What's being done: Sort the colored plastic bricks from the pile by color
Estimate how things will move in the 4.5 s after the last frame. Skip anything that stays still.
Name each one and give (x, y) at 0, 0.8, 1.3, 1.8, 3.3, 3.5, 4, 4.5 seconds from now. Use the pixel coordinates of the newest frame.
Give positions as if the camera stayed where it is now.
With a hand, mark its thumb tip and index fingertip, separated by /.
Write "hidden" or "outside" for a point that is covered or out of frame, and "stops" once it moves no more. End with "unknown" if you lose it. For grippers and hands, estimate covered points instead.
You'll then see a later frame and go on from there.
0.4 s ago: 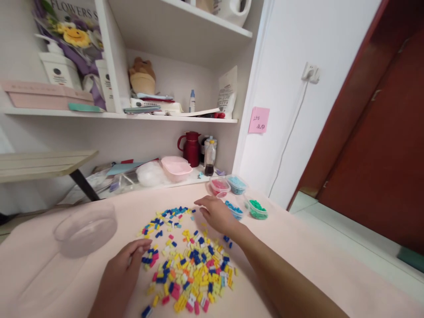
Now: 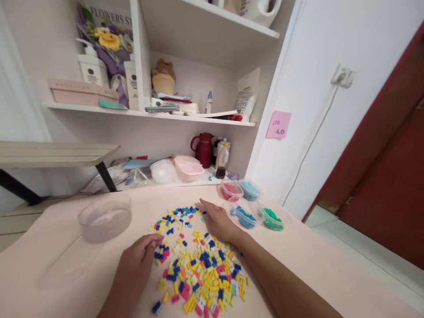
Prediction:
small light blue brick: hidden hidden hidden hidden (209, 207) (246, 194) hidden hidden
right hand: (208, 218)/(199, 201) (203, 219)/(196, 213) (203, 225)/(196, 222) (231, 195)/(229, 195) (213, 208)/(211, 208) (241, 195)/(238, 196) (213, 211)/(204, 205) (197, 209)/(188, 211)

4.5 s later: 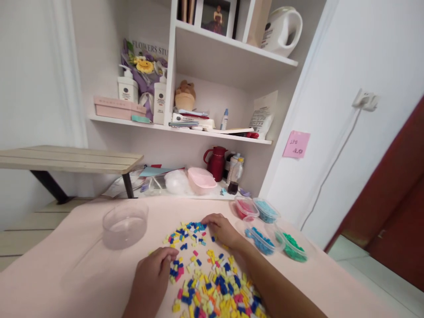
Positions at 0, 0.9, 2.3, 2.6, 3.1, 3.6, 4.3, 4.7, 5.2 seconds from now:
small light blue brick: hidden (209, 236) (208, 230) (223, 210) hidden hidden hidden hidden hidden
small light blue brick: hidden hidden hidden (208, 231) (208, 231) (208, 231) (237, 229) (271, 217) hidden
right hand: (211, 224)/(202, 226) (216, 240)/(209, 235) (213, 227)/(211, 220) (233, 210)/(226, 207) (226, 223)/(222, 220) (228, 231)/(221, 226) (239, 226)/(238, 230) (273, 217)/(267, 213) (219, 225)/(214, 224)

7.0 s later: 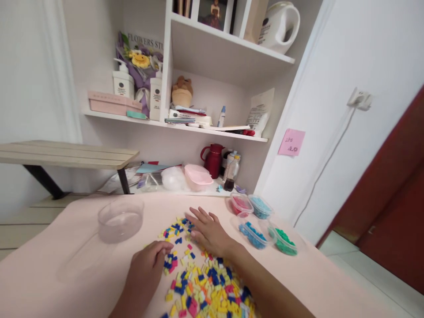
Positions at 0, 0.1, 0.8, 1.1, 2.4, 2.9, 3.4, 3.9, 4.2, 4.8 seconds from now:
right hand: (191, 236)/(186, 217) (189, 239)/(183, 221) (210, 216)/(204, 211) (212, 221)/(206, 216) (209, 231)/(202, 225) (207, 232)/(203, 231) (206, 232)/(204, 233) (252, 209)/(248, 211) (237, 209)/(232, 207) (208, 228)/(206, 225)

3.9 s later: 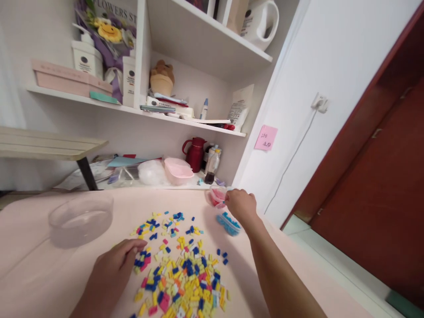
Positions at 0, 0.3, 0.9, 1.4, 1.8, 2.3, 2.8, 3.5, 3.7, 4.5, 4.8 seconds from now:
right hand: (228, 201)/(225, 202) (214, 201)/(210, 200) (185, 222)/(184, 219) (189, 213)/(189, 215) (233, 200)/(230, 201) (180, 220)/(170, 214) (162, 230)/(155, 240) (182, 223)/(176, 220) (181, 225)/(175, 223) (228, 204)/(224, 207) (216, 205)/(209, 201)

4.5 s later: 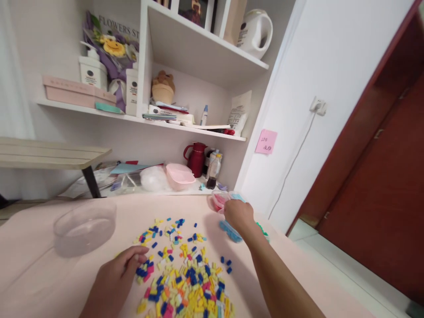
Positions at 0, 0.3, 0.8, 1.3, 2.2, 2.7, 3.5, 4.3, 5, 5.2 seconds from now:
right hand: (231, 209)/(227, 212) (219, 210)/(212, 206) (194, 230)/(184, 225) (184, 233)/(176, 230) (195, 214)/(192, 216) (235, 203)/(230, 205) (190, 225)/(179, 216) (184, 228)/(175, 223) (221, 200)/(219, 207) (226, 200)/(226, 208)

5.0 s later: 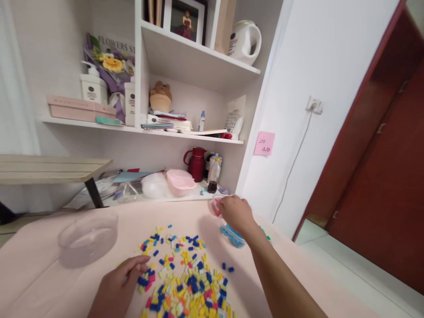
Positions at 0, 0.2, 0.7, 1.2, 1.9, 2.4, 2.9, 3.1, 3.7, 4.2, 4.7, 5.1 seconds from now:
small light blue brick: hidden hidden hidden hidden (178, 240) (205, 210) hidden hidden hidden hidden hidden hidden
small light blue brick: (170, 226) (170, 226) (170, 226) (170, 226) (170, 226) (170, 226) (170, 226) (170, 226) (169, 228) (167, 231) (164, 233) hidden
left hand: (142, 263)/(148, 260) (142, 264)/(148, 261) (139, 265)/(148, 263) (138, 267)/(148, 264) (140, 266)/(148, 263) (141, 265)/(148, 261) (141, 265)/(148, 262) (141, 265)/(148, 262) (123, 273)/(137, 263) (121, 275)/(136, 269) (121, 276)/(135, 268) (124, 272)/(136, 267)
right hand: (220, 205)/(218, 213) (225, 205)/(225, 214) (183, 234)/(175, 235) (181, 240)/(175, 241) (184, 241)/(179, 241) (210, 213)/(206, 213) (204, 215)/(197, 212) (181, 236)/(170, 219) (175, 241)/(166, 227) (157, 248)/(144, 246) (167, 236)/(164, 237) (214, 212)/(210, 215)

